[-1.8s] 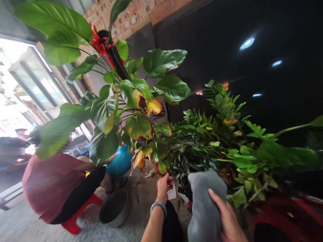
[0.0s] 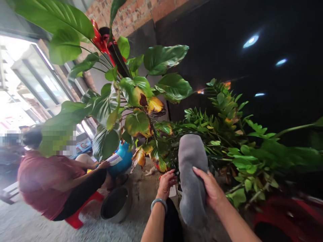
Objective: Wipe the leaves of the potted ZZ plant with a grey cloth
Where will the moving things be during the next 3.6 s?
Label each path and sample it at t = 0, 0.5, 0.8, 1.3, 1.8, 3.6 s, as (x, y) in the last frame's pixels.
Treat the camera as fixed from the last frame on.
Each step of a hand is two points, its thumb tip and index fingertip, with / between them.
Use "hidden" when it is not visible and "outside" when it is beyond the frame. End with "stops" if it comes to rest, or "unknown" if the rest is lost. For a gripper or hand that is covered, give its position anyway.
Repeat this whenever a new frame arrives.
grey cloth: (192, 179) (183, 189) (196, 207) (199, 209) (202, 212) (201, 189)
left hand: (175, 175)/(175, 172) (174, 176)/(173, 176) (173, 177)/(173, 173) (174, 176)/(173, 172) (178, 173)/(177, 173) (179, 178)/(176, 181)
right hand: (193, 172)/(193, 173) (182, 179)/(182, 178) (195, 197)/(197, 199) unknown

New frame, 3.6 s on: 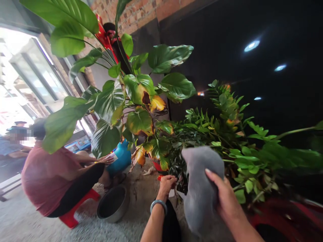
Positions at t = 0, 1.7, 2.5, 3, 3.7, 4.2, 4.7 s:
grey cloth: (202, 189) (175, 173) (207, 197) (209, 217) (209, 196) (205, 215) (208, 211)
left hand: (179, 178)/(175, 180) (175, 170)/(176, 173) (176, 173)/(174, 177) (181, 176)/(180, 176) (182, 176)/(180, 177) (174, 181)/(171, 178) (206, 219)/(205, 217)
right hand: (204, 169)/(203, 170) (173, 163)/(173, 164) (205, 176)/(205, 178) (209, 194)/(206, 201) (206, 183)/(209, 185) (204, 211)/(206, 212) (209, 223)/(206, 220)

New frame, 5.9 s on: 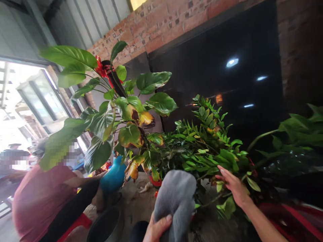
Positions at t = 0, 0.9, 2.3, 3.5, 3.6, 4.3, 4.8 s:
grey cloth: hidden (196, 183) (184, 162) (191, 204) (191, 205) (191, 199) (192, 199)
right hand: (221, 169)/(216, 167) (227, 166)/(216, 167) (228, 166)/(218, 168) (218, 173)/(224, 175) (216, 173)/(225, 176) (216, 180)/(221, 180) (218, 180)/(225, 181)

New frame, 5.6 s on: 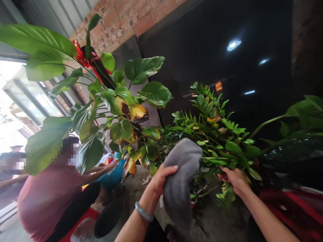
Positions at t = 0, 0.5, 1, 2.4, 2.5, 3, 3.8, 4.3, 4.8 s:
grey cloth: (181, 179) (175, 201) (184, 191) (193, 214) (191, 214) (195, 203) (188, 195) (185, 201) (189, 206)
left hand: (180, 169)/(181, 164) (177, 192)/(180, 188) (186, 179)/(188, 174) (196, 203)/(196, 197) (194, 201)/(195, 195) (195, 186)/(195, 182) (191, 185)/(188, 181) (187, 185)/(184, 180) (192, 199)/(188, 193)

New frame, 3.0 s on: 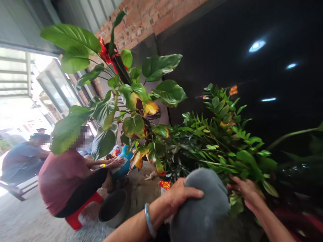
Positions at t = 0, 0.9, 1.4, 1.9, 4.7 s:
grey cloth: (201, 205) (193, 196) (191, 202) (193, 207) (194, 196)
left hand: (202, 189)/(202, 185) (198, 187)/(195, 183) (194, 186)/(191, 181) (197, 201)/(193, 195) (184, 193)/(187, 183)

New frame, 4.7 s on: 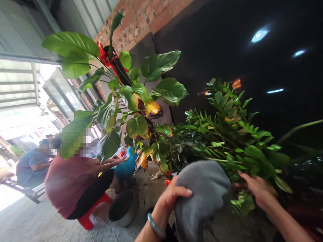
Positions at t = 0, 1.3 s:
grey cloth: (201, 195) (192, 178)
left hand: (191, 192)/(193, 182) (187, 169)/(189, 169)

